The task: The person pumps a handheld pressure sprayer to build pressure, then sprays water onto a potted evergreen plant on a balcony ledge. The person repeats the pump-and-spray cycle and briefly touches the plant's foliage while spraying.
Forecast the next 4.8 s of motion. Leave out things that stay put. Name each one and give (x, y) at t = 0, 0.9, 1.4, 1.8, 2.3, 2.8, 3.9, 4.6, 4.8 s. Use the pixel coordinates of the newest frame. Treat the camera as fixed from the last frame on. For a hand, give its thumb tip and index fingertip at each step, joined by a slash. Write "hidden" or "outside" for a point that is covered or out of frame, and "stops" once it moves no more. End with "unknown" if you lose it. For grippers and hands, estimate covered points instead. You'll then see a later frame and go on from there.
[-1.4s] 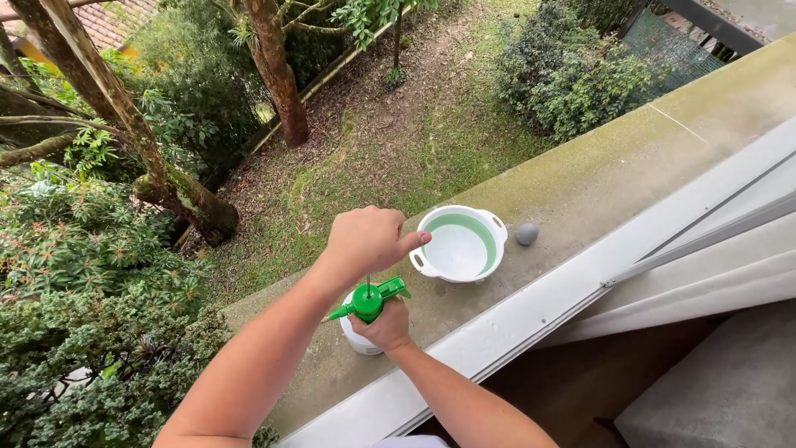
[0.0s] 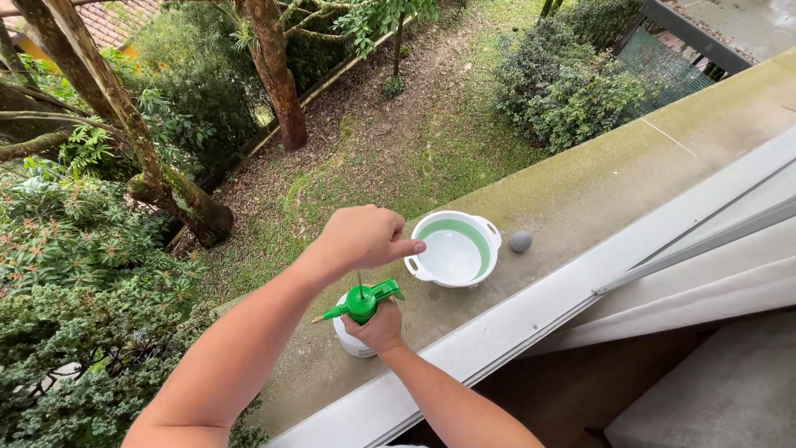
left hand: (428, 244)/(387, 252) (419, 262)/(392, 262) (412, 263)/(384, 264) (412, 271)/(388, 266) (404, 267)/(380, 268) (417, 257)/(393, 258) (405, 251)/(378, 251) (416, 253)/(389, 256) (410, 244)/(380, 252)

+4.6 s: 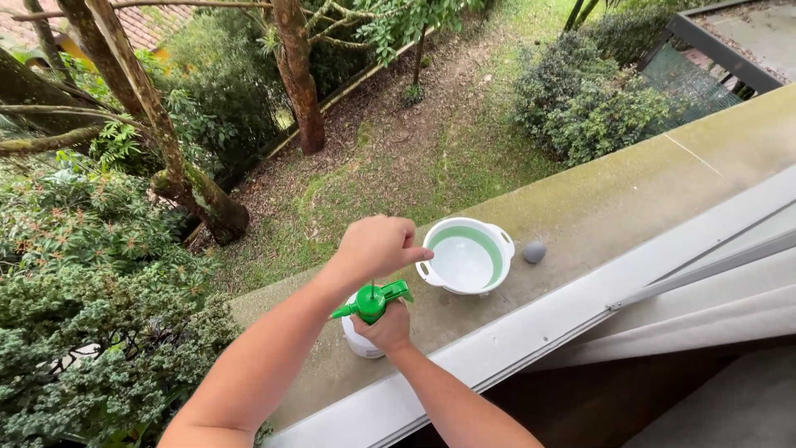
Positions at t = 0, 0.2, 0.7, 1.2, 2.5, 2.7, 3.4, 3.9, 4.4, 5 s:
left hand: (431, 254)/(404, 255) (425, 244)/(395, 251) (420, 283)/(396, 281) (423, 262)/(391, 261) (416, 268)/(389, 271) (424, 254)/(393, 252) (410, 275)/(389, 273) (415, 253)/(386, 253) (414, 275)/(389, 272) (414, 259)/(388, 260)

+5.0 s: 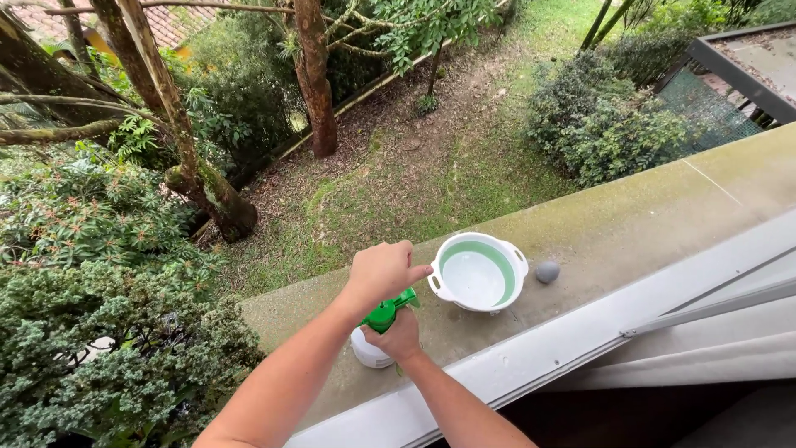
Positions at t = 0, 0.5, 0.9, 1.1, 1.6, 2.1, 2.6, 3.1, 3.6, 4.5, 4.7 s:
left hand: (431, 275)/(405, 274) (437, 270)/(412, 266) (428, 276)/(401, 279) (426, 283)/(402, 285) (444, 252)/(413, 258) (426, 278)/(403, 281) (435, 273)/(409, 266) (426, 272)/(399, 276) (437, 270)/(408, 267) (433, 273)/(405, 271) (445, 252)/(410, 255)

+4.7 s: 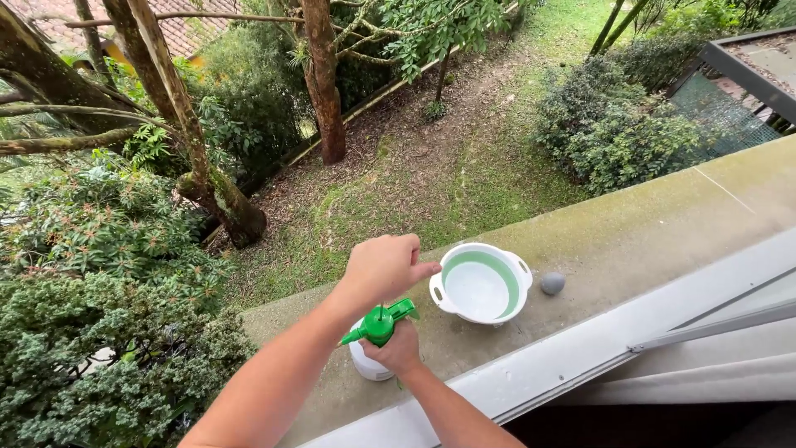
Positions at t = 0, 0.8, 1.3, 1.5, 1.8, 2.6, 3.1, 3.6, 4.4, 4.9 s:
left hand: (441, 266)/(406, 269) (437, 275)/(405, 272) (419, 288)/(394, 294) (424, 297)/(397, 295) (436, 282)/(403, 275) (438, 268)/(406, 268) (417, 295)/(394, 298) (437, 279)/(408, 274) (442, 267)/(404, 264) (422, 291)/(392, 294)

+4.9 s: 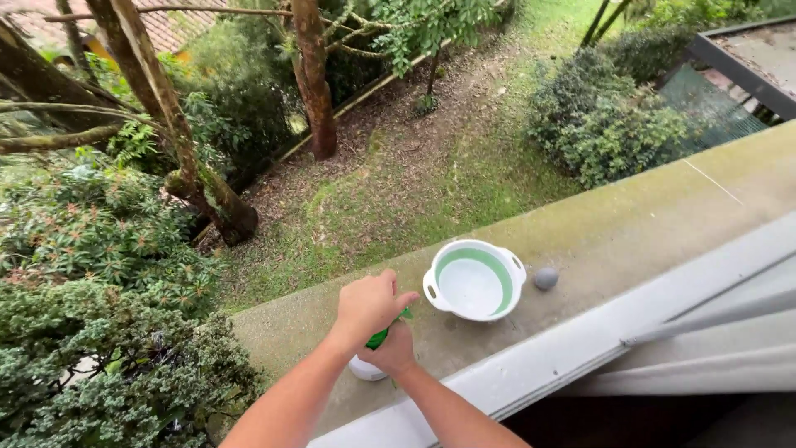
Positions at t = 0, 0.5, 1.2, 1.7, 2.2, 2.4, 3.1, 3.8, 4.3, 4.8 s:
white pressure sprayer with green pump head: (372, 346) (368, 341) (368, 346) (371, 346) (372, 344) (377, 344) (373, 341) (341, 327) (338, 400) outside
left hand: (416, 294)/(386, 297) (436, 263)/(398, 264) (421, 300)/(393, 299) (418, 288)/(390, 292) (414, 289)/(392, 295) (406, 280)/(387, 288) (365, 314)/(348, 327) (371, 335)/(348, 351) (342, 413)/(329, 392) outside
right hand: (358, 342)/(372, 336) (352, 341)/(373, 333) (355, 340)/(373, 329) (354, 342)/(375, 337) (361, 347)/(380, 323) (396, 331)/(406, 326) (381, 323)/(388, 319) (365, 330)/(339, 353) (347, 371)/(311, 338) outside

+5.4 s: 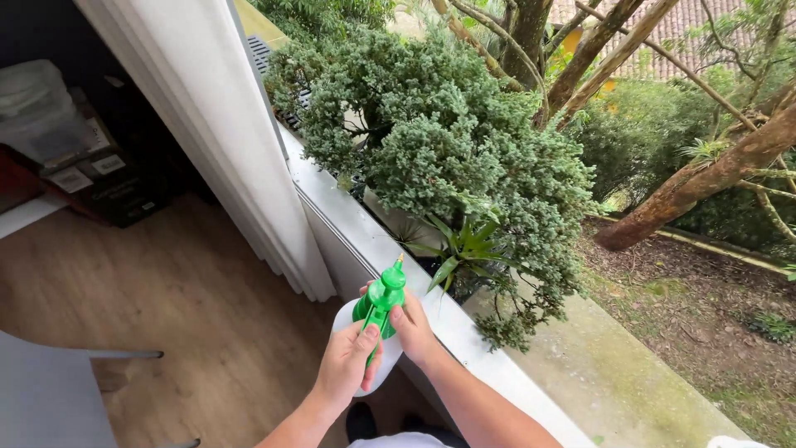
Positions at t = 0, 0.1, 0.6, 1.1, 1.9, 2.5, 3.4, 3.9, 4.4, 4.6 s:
white pressure sprayer with green pump head: (373, 322) (367, 317) (381, 314) (373, 313) (359, 326) (372, 319) (433, 329) (473, 360) (510, 376) (534, 371)
left hand: (376, 325)/(377, 358) (366, 322)/(370, 350) (381, 324)/(380, 350) (369, 339)/(374, 365) (353, 333)/(362, 361) (376, 344)/(379, 368) (442, 359)/(443, 383) (487, 389)/(488, 411) (528, 411)/(519, 432) (553, 413)/(536, 432)
right hand: (394, 308)/(367, 290) (385, 301)/(362, 287) (396, 301)/(373, 287) (390, 308)/(362, 282) (368, 307)/(346, 306) (390, 311)/(361, 292) (461, 326)/(419, 303) (506, 361)/(451, 330) (548, 379)/(487, 338) (579, 381)/(506, 334)

